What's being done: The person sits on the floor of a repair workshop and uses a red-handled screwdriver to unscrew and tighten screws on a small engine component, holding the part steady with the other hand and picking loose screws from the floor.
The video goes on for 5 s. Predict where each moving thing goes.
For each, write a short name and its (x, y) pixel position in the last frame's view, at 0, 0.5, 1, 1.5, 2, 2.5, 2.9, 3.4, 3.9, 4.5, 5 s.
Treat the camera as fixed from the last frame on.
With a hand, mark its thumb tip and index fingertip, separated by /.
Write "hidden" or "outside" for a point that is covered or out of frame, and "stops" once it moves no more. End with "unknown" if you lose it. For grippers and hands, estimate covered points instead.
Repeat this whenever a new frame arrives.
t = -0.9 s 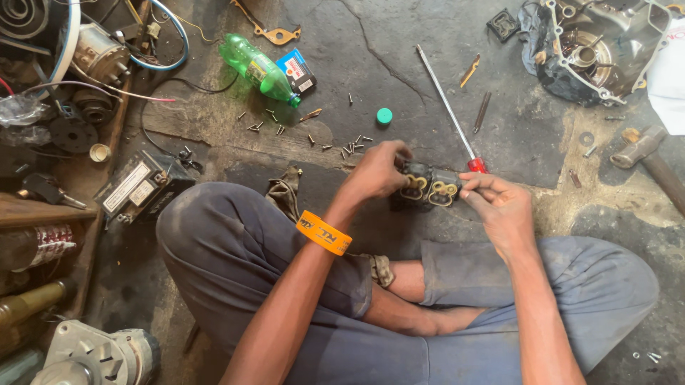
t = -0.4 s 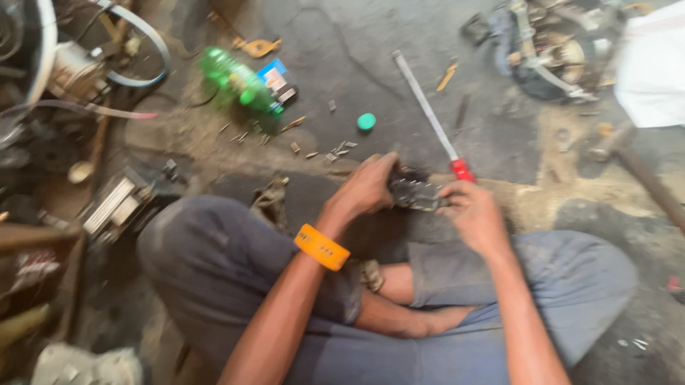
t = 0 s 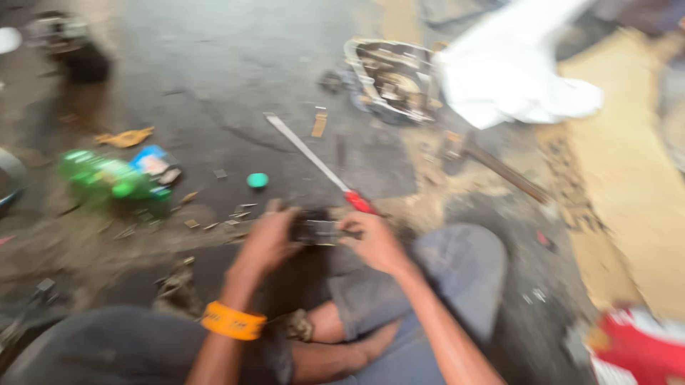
small grey metal engine component: (317, 230) (306, 233) (303, 233) (309, 231) (316, 231) (320, 225) (348, 240) (346, 243) (336, 236) (364, 226) (373, 241)
small black and red plastic piece: (545, 242) (545, 242) (545, 242) (493, 229) (422, 212) (374, 228) (374, 253) (371, 251) (367, 250) hidden hidden
left hand: (299, 246)/(299, 216) (290, 251)/(293, 211) (285, 253)/(288, 215) (279, 249)/(286, 215) (291, 251)/(297, 215) (325, 240)/(318, 212) (333, 217)/(329, 232) (326, 209)/(324, 247) (313, 219)/(326, 245) (332, 208)/(336, 231) (357, 228)/(344, 240)
right hand: (342, 240)/(341, 227) (538, 278)/(540, 269) (536, 271)/(549, 256) (530, 262)/(526, 254) (422, 224)/(420, 205) (383, 227)/(373, 222) (371, 226)/(353, 229) (372, 221)/(354, 235) (375, 220)/(351, 229) (393, 217)/(371, 223) (387, 222)/(370, 224)

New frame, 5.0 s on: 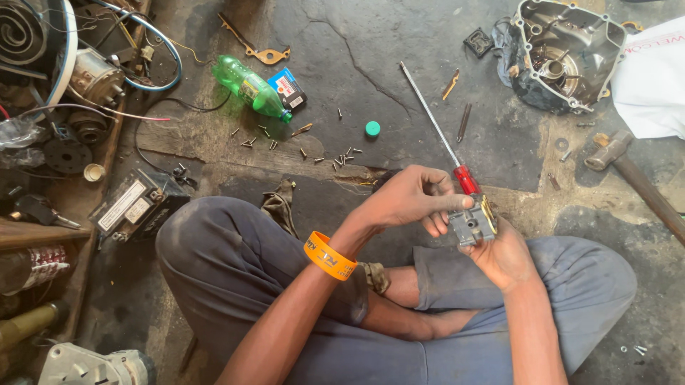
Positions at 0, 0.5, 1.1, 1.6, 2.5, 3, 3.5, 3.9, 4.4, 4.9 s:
small grey metal engine component: (471, 222) (489, 210) (469, 201) (407, 191) (395, 187) (399, 189) (406, 188) (410, 191) (413, 190) (421, 199)
small black square cover: hidden hidden hidden hidden hidden (622, 334) (463, 217) (456, 222) (460, 220) (462, 215)
left hand: (469, 202)/(446, 211) (452, 224)/(463, 205) (448, 216)/(456, 184) (380, 196)/(395, 168) (380, 204)/(393, 150) (382, 208)/(392, 163) (381, 196)/(394, 172) (379, 193)/(392, 175) (384, 195)/(395, 177) (395, 209)/(402, 183)
right hand: (487, 209)/(467, 206) (514, 206)/(498, 192) (500, 207)/(486, 193) (442, 232)/(439, 215) (591, 331)/(601, 310) (626, 341)/(619, 313) (461, 219)/(463, 203) (453, 225)/(462, 212) (460, 218)/(465, 206) (464, 65)/(484, 34)

